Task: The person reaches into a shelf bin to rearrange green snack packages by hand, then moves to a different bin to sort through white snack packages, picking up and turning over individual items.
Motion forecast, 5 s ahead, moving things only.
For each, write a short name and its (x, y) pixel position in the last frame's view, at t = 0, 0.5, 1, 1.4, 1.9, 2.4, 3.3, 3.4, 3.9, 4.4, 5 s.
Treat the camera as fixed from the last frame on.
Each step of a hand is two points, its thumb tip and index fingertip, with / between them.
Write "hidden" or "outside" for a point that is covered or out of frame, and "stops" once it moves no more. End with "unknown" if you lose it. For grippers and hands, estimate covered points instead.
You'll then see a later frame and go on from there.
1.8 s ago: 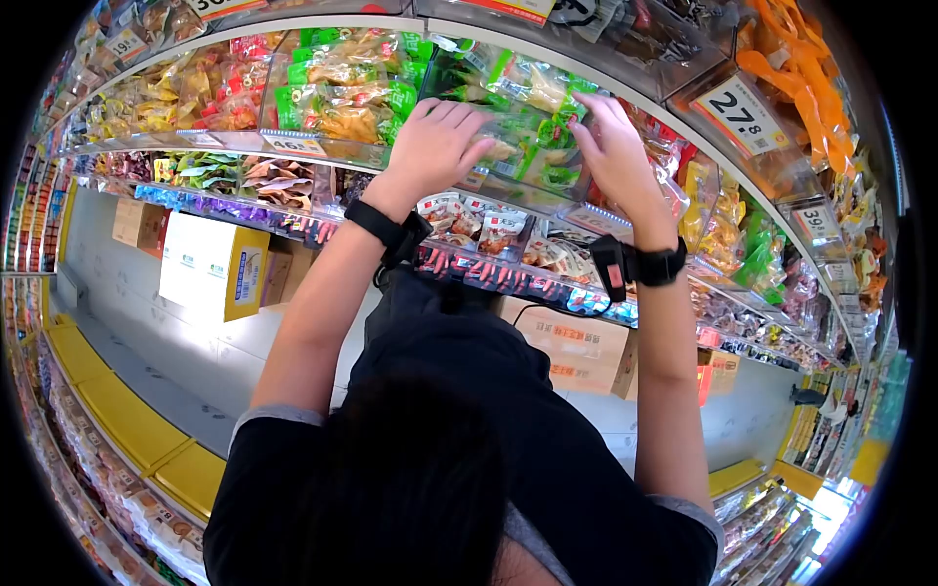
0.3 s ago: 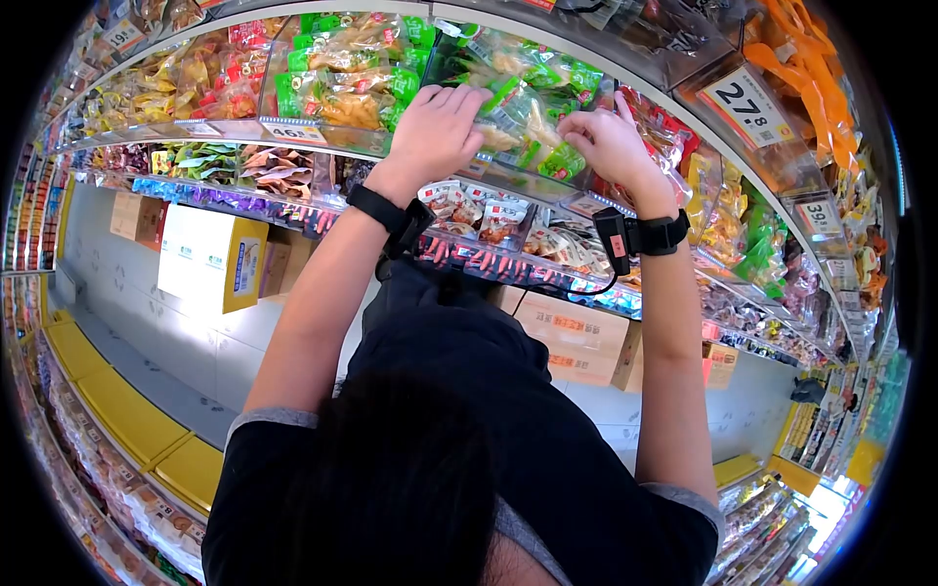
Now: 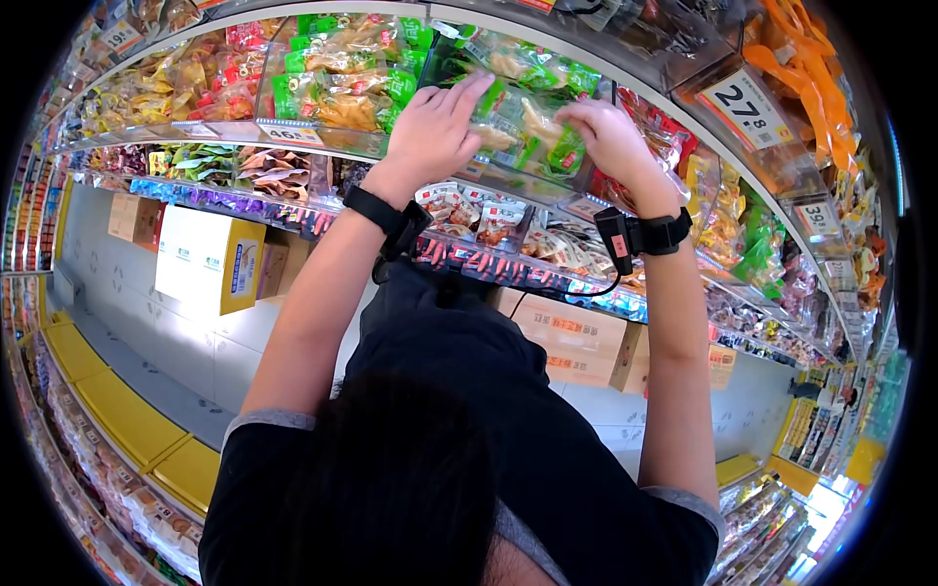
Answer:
green and clear snack packet: (533, 123) (524, 126) (511, 123) (511, 123) hidden hidden hidden hidden hidden hidden hidden
green and clear snack packet: hidden (514, 66) (514, 66) (516, 68) (558, 109) (545, 206) (525, 78) (518, 71) (499, 109) (508, 108) (508, 108)
left hand: (470, 123)/(487, 72) (471, 129)/(494, 86) (475, 131)/(492, 94) (478, 129)/(490, 75) (489, 129)/(474, 66) (541, 200)/(552, 177) (486, 74)/(478, 46) (473, 64)/(463, 42) (459, 90)/(470, 73) (471, 100)/(478, 82) (473, 100)/(482, 81)
right hand: (571, 118)/(560, 114) (573, 125)/(558, 122) (544, 86)/(533, 78) (546, 74)/(536, 64) (610, 111)/(611, 110) (535, 221)/(600, 188) (578, 91)/(580, 87) (572, 81)/(570, 75) (530, 111)/(522, 94) (558, 87)/(559, 72) (560, 90)/(571, 71)

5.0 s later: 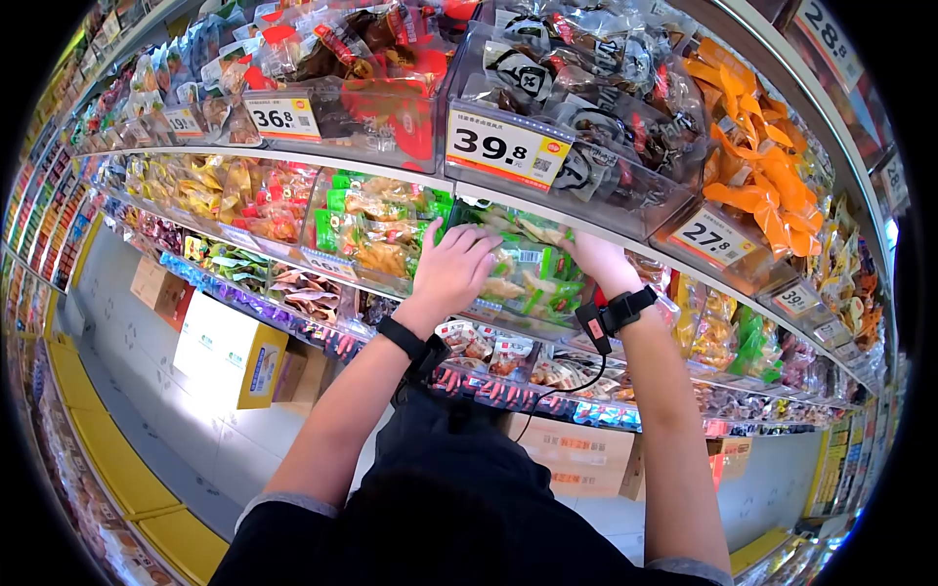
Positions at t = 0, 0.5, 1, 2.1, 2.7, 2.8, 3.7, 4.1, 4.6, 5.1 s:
green and clear snack packet: (536, 227) (538, 229) (524, 250) (521, 254) (532, 247) (531, 246) (528, 256) hidden hidden hidden
green and clear snack packet: hidden hidden hidden hidden hidden hidden (506, 207) (506, 209) (509, 201) (546, 216)
left hand: (488, 252)/(496, 234) (489, 254)/(499, 241) (492, 255)/(505, 236) (489, 255)/(496, 236) (490, 255)/(507, 233) (490, 259)/(512, 239) (497, 266)/(511, 247) (496, 263)/(503, 241) (495, 262)/(505, 231) (494, 263)/(509, 236)
right hand: (561, 234)/(570, 214) (576, 226)/(577, 220) (560, 262)/(553, 254) (553, 252)/(545, 247) (560, 235)/(554, 225) (563, 230)/(554, 220) (557, 247)/(553, 242) (547, 217)/(543, 205) (541, 208)/(548, 196) (584, 186)/(593, 171)

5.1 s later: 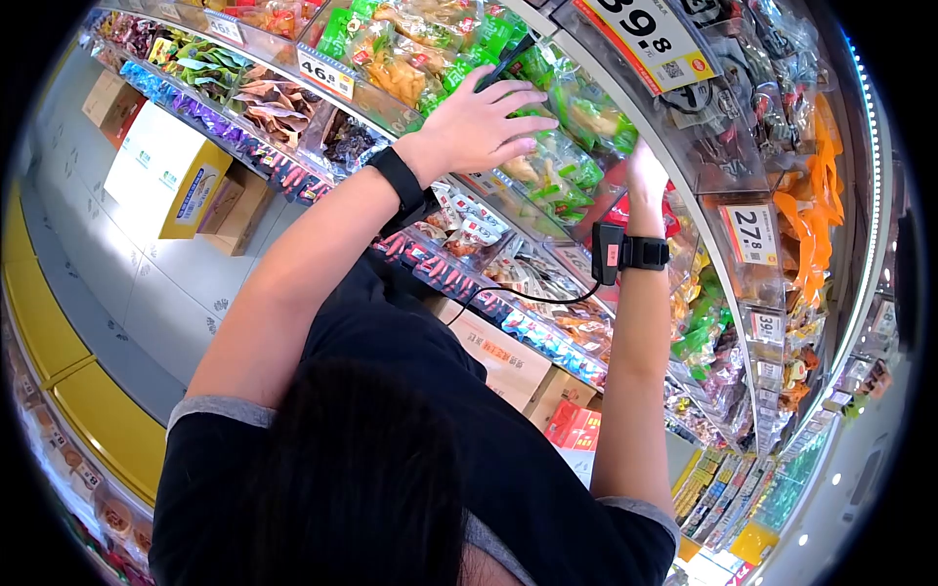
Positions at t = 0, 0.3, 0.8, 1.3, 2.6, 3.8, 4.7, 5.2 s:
green and clear snack packet: (594, 120) (598, 139) (547, 102) (541, 125) hidden hidden hidden hidden
green and clear snack packet: hidden hidden hidden hidden (565, 108) (548, 134) (550, 136) hidden
green and clear snack packet: hidden hidden hidden hidden hidden hidden (582, 98) (598, 142)
left hand: (529, 137)/(557, 119) (525, 138)/(547, 128) (526, 137)/(541, 126) (527, 134)/(547, 117) (531, 144)/(529, 111) (530, 143)/(538, 100) (533, 141)/(548, 88) (547, 154)/(559, 95)
right hand: (636, 115)/(647, 108) (639, 115)/(629, 104) (543, 123)/(550, 103) (553, 118)/(548, 108) (572, 128)/(579, 111) (570, 157)/(573, 142) (607, 120)/(603, 104) (632, 157)/(623, 132)

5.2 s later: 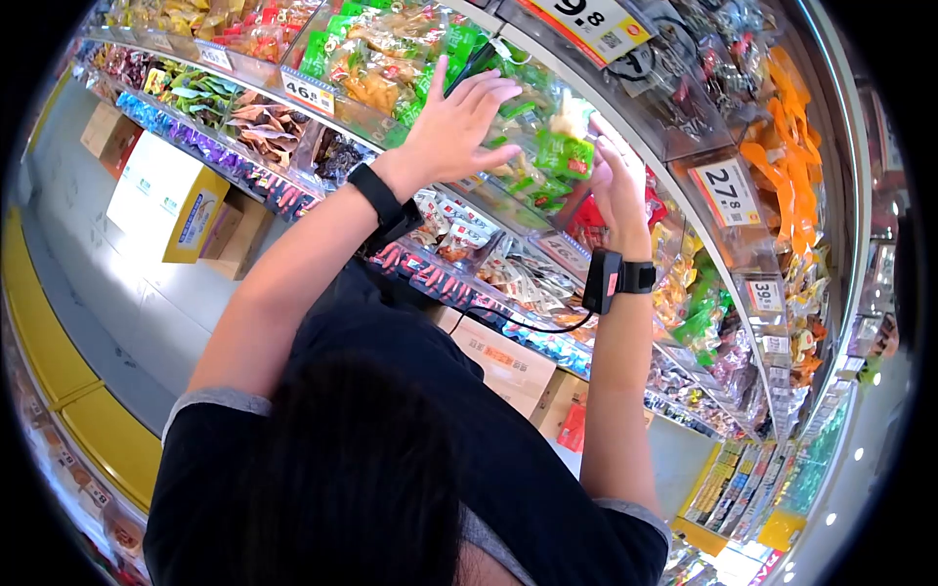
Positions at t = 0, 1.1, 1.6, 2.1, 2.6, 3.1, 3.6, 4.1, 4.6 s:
green and clear snack packet: (566, 129) (579, 123) (525, 97) (506, 107) (517, 112) (518, 124) hidden hidden hidden
green and clear snack packet: hidden hidden hidden hidden hidden hidden (565, 83) (562, 92) (585, 104)
left hand: (514, 143)/(518, 86) (557, 126)/(548, 79) (532, 161)/(527, 128) (520, 155)/(525, 126) (519, 137)/(513, 99) (512, 133)/(506, 105) (502, 118)/(494, 108) (503, 117)/(490, 114) (503, 120)/(498, 106)
right hand: (600, 138)/(590, 117) (617, 160)/(615, 151) (570, 117)/(568, 111) (529, 114)/(523, 112) (524, 117)/(524, 117) (528, 115)/(524, 108) (577, 100)/(588, 78) (572, 80)/(579, 85) (638, 121)/(631, 114)

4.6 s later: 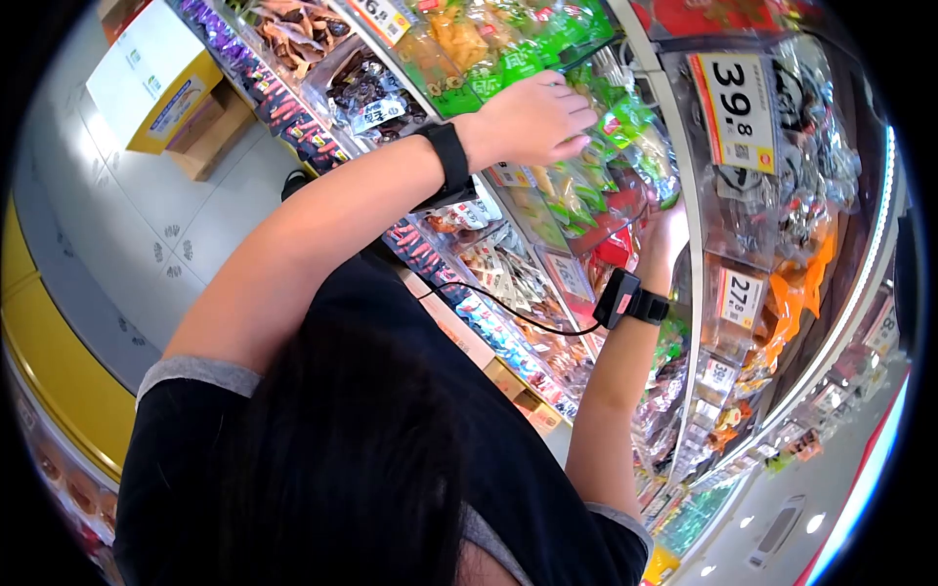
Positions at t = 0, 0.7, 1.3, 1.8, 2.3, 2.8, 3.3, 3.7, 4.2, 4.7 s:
green and clear snack packet: (645, 149) (624, 254) (652, 203) (623, 174) (613, 164) hidden hidden hidden hidden hidden
green and clear snack packet: hidden hidden hidden hidden hidden (624, 132) (637, 133) (610, 193) (589, 214) (596, 154)
left hand: (581, 139)/(581, 121) (606, 235)/(618, 222) (615, 168)/(629, 128) (615, 170)/(604, 129) (603, 180)/(613, 148) (603, 151)/(600, 122) (596, 131)/(592, 112) (612, 145)/(603, 136) (568, 217)/(596, 198) (567, 171)/(589, 132)
right hand: (683, 187)/(678, 175) (621, 275)/(628, 261) (646, 241)/(659, 233) (656, 179)/(658, 174) (623, 164)/(618, 153) (641, 154)/(649, 146) (657, 151)/(659, 151) (608, 235)/(615, 232) (585, 241)/(623, 218) (638, 169)/(647, 163)

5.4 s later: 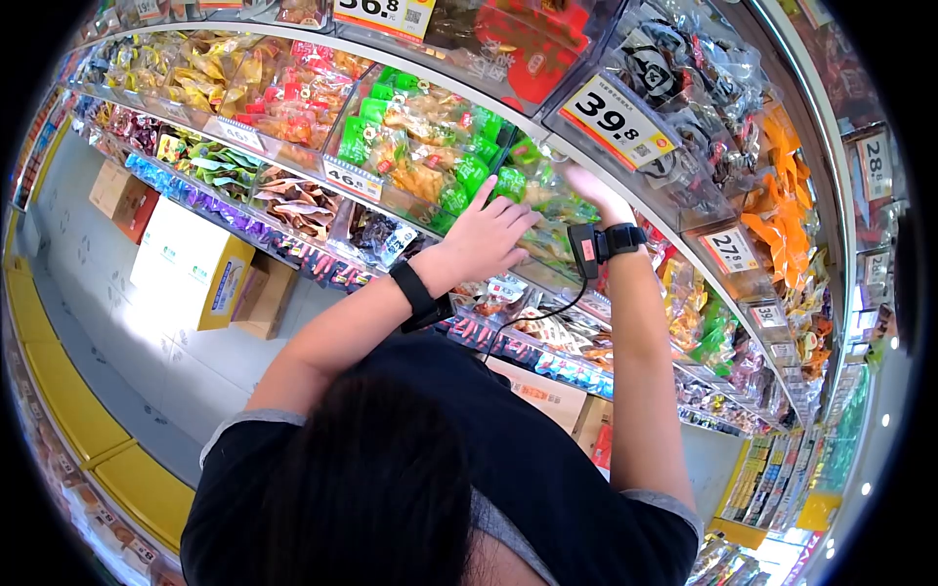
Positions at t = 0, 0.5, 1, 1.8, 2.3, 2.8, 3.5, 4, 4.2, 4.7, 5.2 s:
left hand: (523, 250)/(537, 212) (527, 242)/(542, 210) (517, 234)/(537, 204) (538, 207)/(554, 176) (537, 228)/(547, 197) (538, 209)/(547, 177) (573, 212)/(564, 171) (566, 218)/(566, 176) (555, 215)/(553, 172) (518, 179)/(518, 169) (510, 177)/(513, 165)
right hand: (554, 153)/(559, 137) (536, 172)/(541, 159) (566, 177)/(572, 175) unknown

